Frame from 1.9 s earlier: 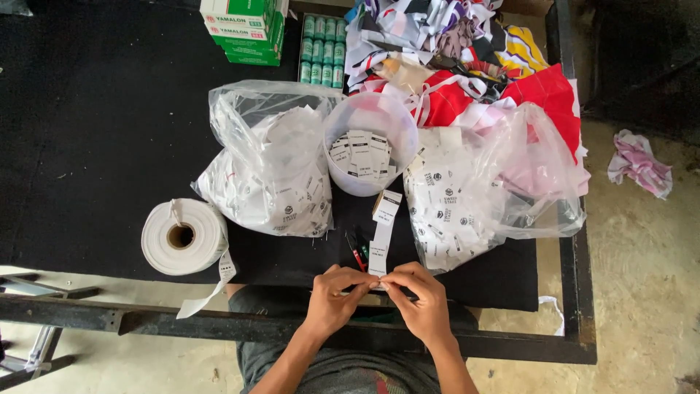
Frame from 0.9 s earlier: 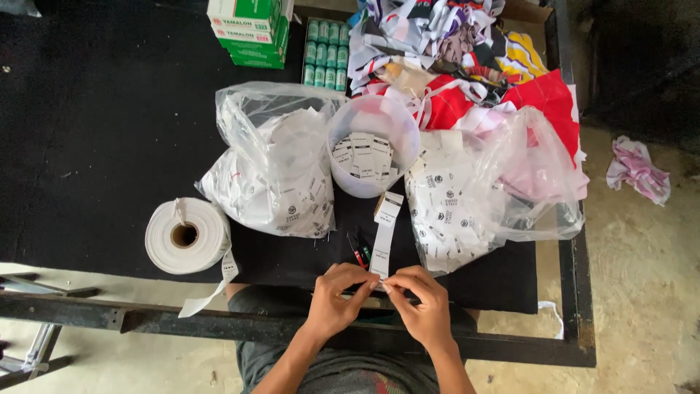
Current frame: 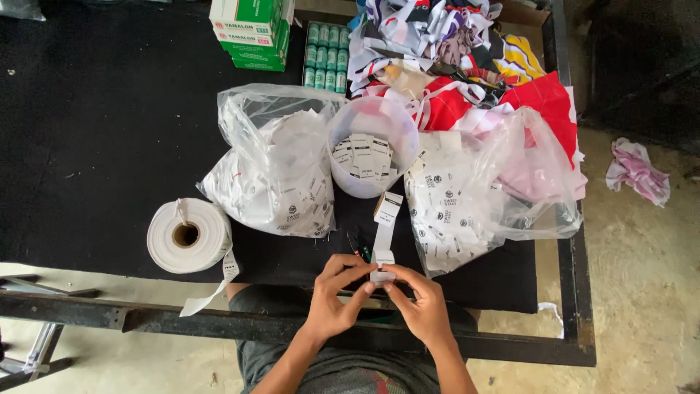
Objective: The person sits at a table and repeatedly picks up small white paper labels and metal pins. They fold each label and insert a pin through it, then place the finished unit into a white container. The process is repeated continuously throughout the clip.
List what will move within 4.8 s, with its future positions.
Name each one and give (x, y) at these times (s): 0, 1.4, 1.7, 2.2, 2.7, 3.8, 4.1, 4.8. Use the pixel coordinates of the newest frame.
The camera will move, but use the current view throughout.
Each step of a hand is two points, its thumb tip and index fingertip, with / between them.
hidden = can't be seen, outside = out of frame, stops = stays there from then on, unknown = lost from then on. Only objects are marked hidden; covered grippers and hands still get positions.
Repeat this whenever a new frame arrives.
red and green thread snips: (360, 251) (352, 270) (355, 275) (357, 282) (359, 277) stops
left hand: (371, 284)/(377, 266) (358, 275)/(370, 259) (361, 277)/(371, 268) (366, 285)/(372, 270) (370, 284)/(370, 269) (370, 280)/(374, 272) stops
right hand: (385, 287)/(381, 266) (395, 273)/(391, 265) (395, 275)/(386, 268) (387, 279)/(382, 267) stops

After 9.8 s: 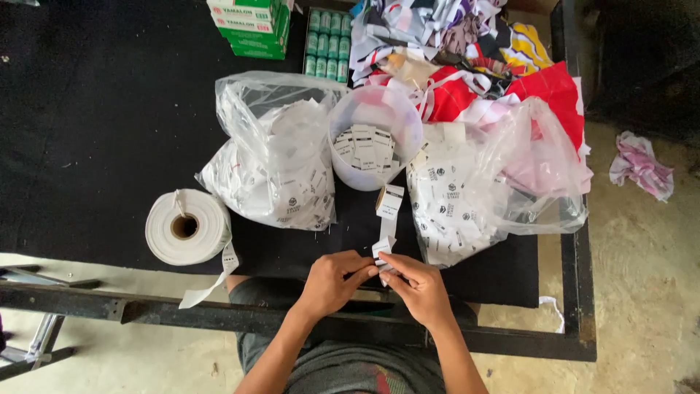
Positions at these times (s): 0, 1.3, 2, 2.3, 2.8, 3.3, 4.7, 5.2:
red and green thread snips: (364, 268) (365, 267) (365, 266) (365, 266) (369, 266) (361, 248) (365, 270) (388, 269)
folded stack of white labels: hidden hidden hidden hidden hidden (392, 267) (382, 257) (352, 246)
left hand: (376, 271)/(379, 266) (379, 269)/(377, 269) (379, 268)/(379, 270) (379, 268)/(380, 269) (379, 268)/(379, 265) (359, 257)/(365, 242) (379, 259)/(382, 268) (351, 246)/(357, 245)
right hand: (383, 277)/(381, 254) (383, 277)/(380, 253) (382, 278)/(380, 253) (382, 278)/(379, 253) (383, 275)/(384, 246) (384, 275)/(386, 267) (364, 290)/(364, 292) (388, 278)/(381, 266)

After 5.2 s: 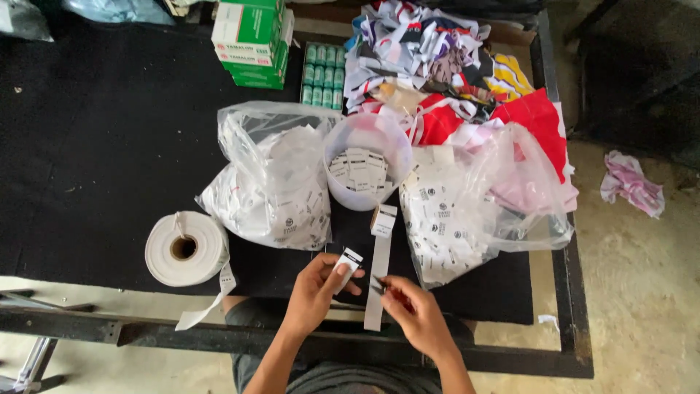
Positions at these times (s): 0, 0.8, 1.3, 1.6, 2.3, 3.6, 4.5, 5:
folded stack of white labels: (347, 266) (359, 288) (355, 281) stops
left hand: (345, 265)/(351, 265) (367, 284)/(368, 293) (368, 279)/(371, 283) (370, 279)/(374, 285) stops

